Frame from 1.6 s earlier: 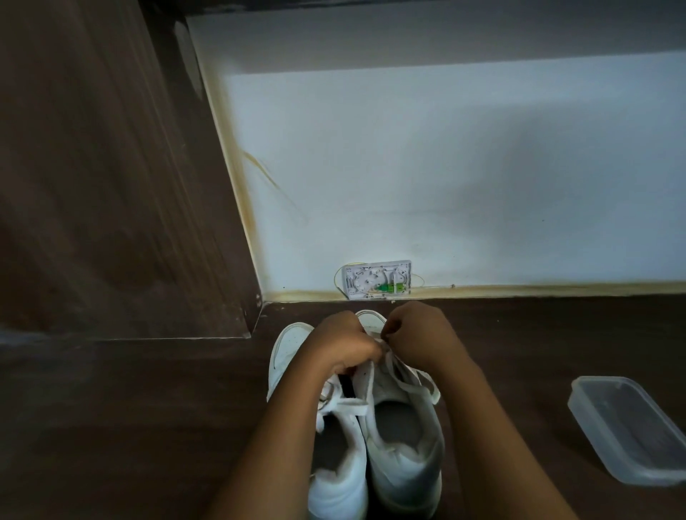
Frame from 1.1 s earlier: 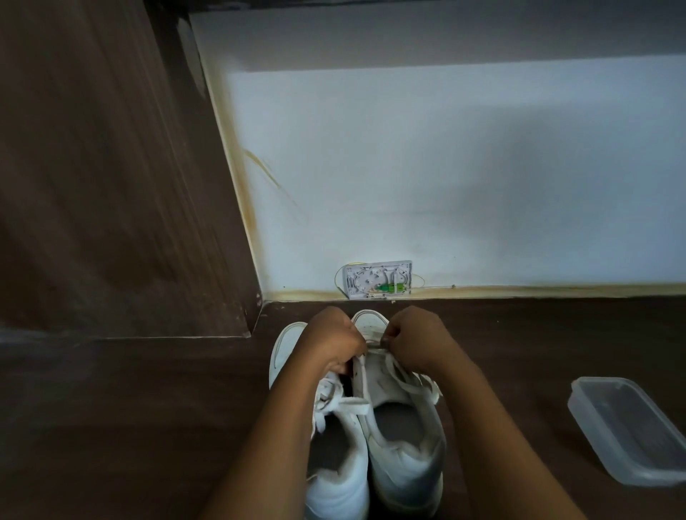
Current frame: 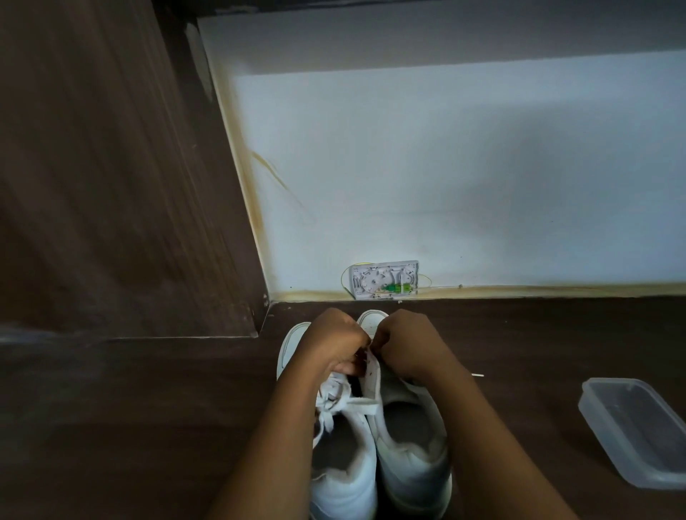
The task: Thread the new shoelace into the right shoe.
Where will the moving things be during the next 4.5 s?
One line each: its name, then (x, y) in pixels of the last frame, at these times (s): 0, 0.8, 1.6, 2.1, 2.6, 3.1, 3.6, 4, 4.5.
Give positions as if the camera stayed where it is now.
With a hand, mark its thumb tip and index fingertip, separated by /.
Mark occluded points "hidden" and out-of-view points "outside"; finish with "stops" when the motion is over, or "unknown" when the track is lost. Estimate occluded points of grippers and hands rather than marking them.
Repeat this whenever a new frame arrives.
white flat shoelace: (371, 347) (383, 317) (362, 314) (376, 341) (388, 348) (391, 346) (409, 355) (412, 335) (418, 329)
left hand: (360, 347)/(369, 347) (372, 336)/(387, 331) (339, 254)/(354, 264) (348, 284)/(359, 301) (367, 345)/(377, 338) (362, 348)/(360, 355) (382, 340)/(369, 354) (405, 322)/(413, 318) (380, 364)/(375, 347)
right hand: (379, 340)/(374, 340) (377, 267)/(374, 267) (364, 338)/(367, 344) (401, 306)/(386, 299) (410, 346)/(404, 346) (414, 346)/(413, 349) (407, 342)/(418, 363) (396, 281)/(419, 314) (433, 252)/(427, 275)

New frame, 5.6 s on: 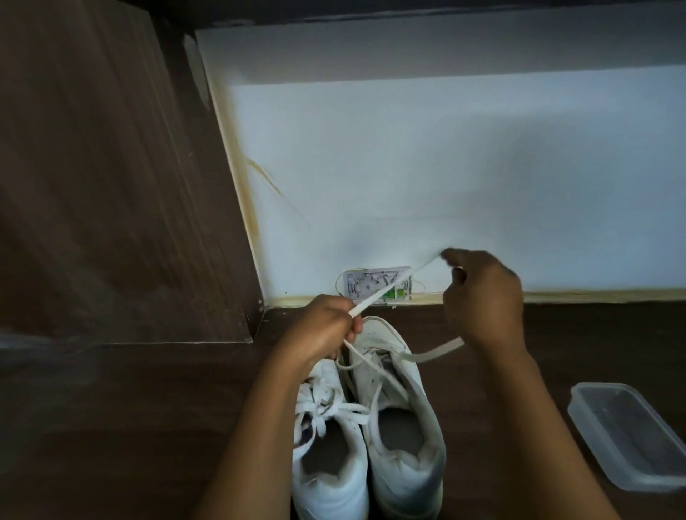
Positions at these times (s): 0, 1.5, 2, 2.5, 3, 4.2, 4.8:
white flat shoelace: (375, 332) (367, 344) (380, 343) (391, 342) (378, 326) (388, 321) (392, 333)
left hand: (338, 327)/(360, 334) (353, 352)/(355, 331) (375, 358)/(363, 332) (382, 354)/(384, 329) (386, 286)/(369, 297) (377, 328)/(388, 340) (371, 351)/(383, 344)
right hand: (459, 275)/(445, 243) (384, 359)/(370, 353) (386, 352)/(377, 349) (386, 305)/(404, 284) (386, 357)/(377, 350) (394, 303)/(392, 302) (404, 307)/(397, 309)

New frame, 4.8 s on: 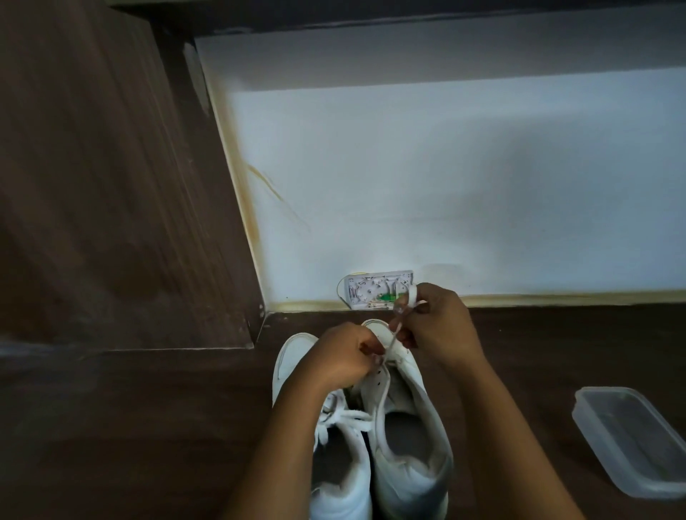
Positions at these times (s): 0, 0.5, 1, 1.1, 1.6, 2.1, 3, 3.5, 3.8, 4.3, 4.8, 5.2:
white flat shoelace: (393, 338) (398, 354) (393, 364) (393, 362) (392, 363) (390, 365) (379, 361) (378, 358) (393, 361) (377, 355) (404, 350) (389, 372)
left hand: (373, 357)/(385, 350) (378, 353)/(370, 363) (365, 359)/(367, 369) (374, 362)/(368, 374) (366, 364)/(367, 376) (367, 367)/(370, 372) (363, 366)/(363, 373) (352, 362)/(368, 349) (351, 362)/(367, 348) (369, 303)/(382, 287) (357, 371)/(370, 352) (359, 351)/(374, 350)
right hand: (406, 312)/(399, 314) (420, 341)/(422, 327) (402, 351)/(392, 354) (400, 352)/(388, 349) (399, 353)/(390, 353) (389, 354)/(389, 355) (392, 372)/(391, 372) (395, 381)/(406, 374) (420, 364)/(418, 369) (374, 338)/(372, 348) (422, 313)/(434, 335) (396, 375)/(385, 371)

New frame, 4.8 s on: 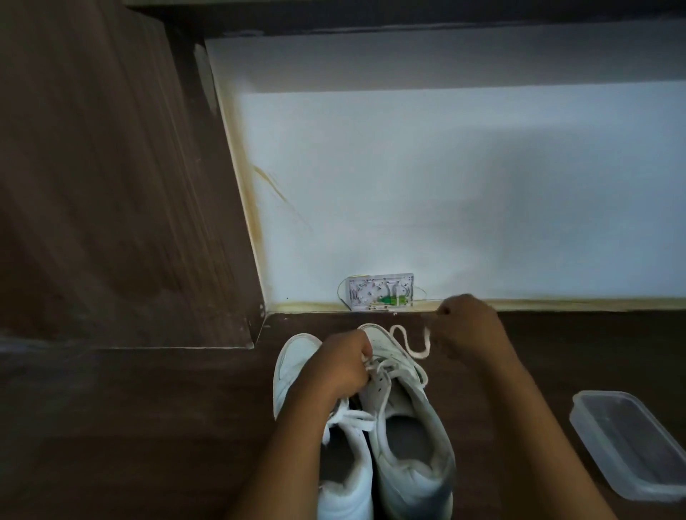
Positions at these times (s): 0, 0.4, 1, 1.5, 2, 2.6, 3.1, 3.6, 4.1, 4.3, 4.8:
white flat shoelace: (405, 352) (391, 373) (396, 375) (383, 335) (389, 337) (385, 347) (427, 324) (430, 376) (413, 366) (413, 369) (409, 360)
left hand: (358, 371)/(371, 353) (361, 352)/(376, 351) (372, 313)/(373, 332) (391, 288)/(396, 306) (373, 277)/(375, 291) (394, 285)/(405, 283) (434, 354)/(441, 354) (408, 344)/(404, 359) (387, 364)/(381, 373) (390, 376)/(383, 379) (396, 327)/(404, 321)
right hand: (423, 315)/(435, 337) (398, 376)/(387, 372) (413, 377)/(412, 383) (369, 344)/(365, 319) (410, 302)/(408, 317) (409, 341)/(412, 333) (444, 286)/(438, 303) (399, 331)/(411, 343) (417, 368)/(412, 362) (406, 370)/(404, 367) (415, 396)/(406, 356)

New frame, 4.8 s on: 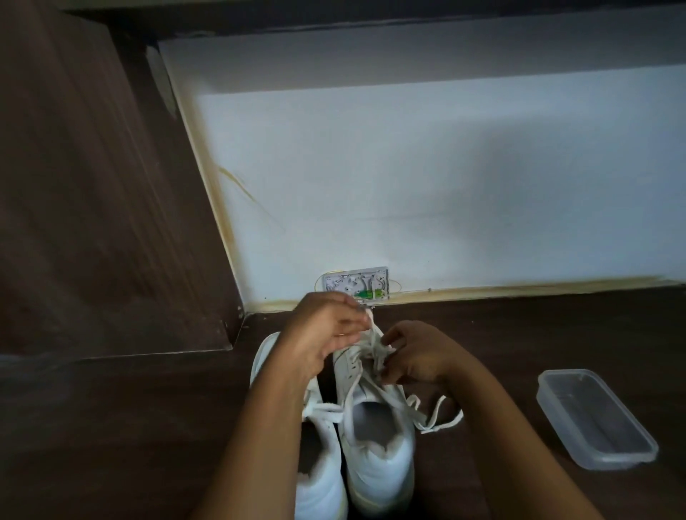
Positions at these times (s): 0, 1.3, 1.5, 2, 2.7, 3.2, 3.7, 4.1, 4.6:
white flat shoelace: (377, 352) (377, 335) (365, 328) (368, 328) (379, 351) (378, 357) (404, 367) (398, 380) (356, 375)
left hand: (363, 320)/(370, 313) (372, 356)/(381, 352) (376, 362)/(387, 354) (352, 310)/(367, 313) (357, 351)/(360, 362) (372, 353)/(378, 348) (355, 386)/(371, 372) (378, 393)/(373, 398) (336, 302)/(329, 336)
right hand: (385, 386)/(378, 348) (388, 277)/(403, 278) (373, 287)/(367, 288) (384, 353)/(384, 361) (371, 327)/(369, 348) (365, 346)/(369, 340) (418, 344)/(413, 350) (400, 339)/(393, 336) (378, 358)/(375, 356)

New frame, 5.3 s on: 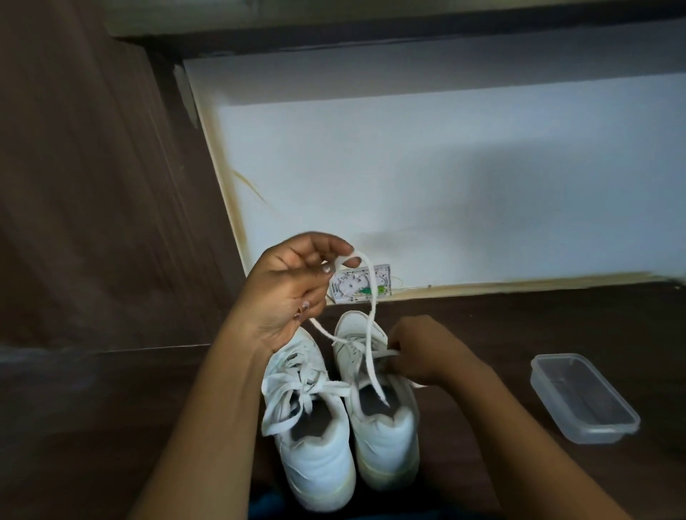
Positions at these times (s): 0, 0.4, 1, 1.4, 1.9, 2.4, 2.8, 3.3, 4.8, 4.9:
white flat shoelace: (371, 322) (357, 336) (372, 322) (378, 332) (371, 349) (382, 339) (387, 339) (386, 342) (390, 314) (384, 306)
left hand: (341, 280)/(350, 255) (348, 285)/(337, 282) (353, 299)/(347, 309) (361, 313)/(365, 328) (364, 335)/(366, 342) (373, 333)/(377, 340) (374, 340)/(375, 349) (370, 352)/(373, 360) (381, 329)/(399, 317) (380, 317)/(397, 322)
right hand: (381, 360)/(394, 360) (405, 296)/(417, 278) (394, 318)/(394, 334) (393, 339)/(389, 336) (380, 342)/(389, 355) (402, 357)/(396, 363) (401, 356)/(390, 362) (403, 358)/(393, 362) (394, 266)/(389, 270) (392, 275)/(388, 268)

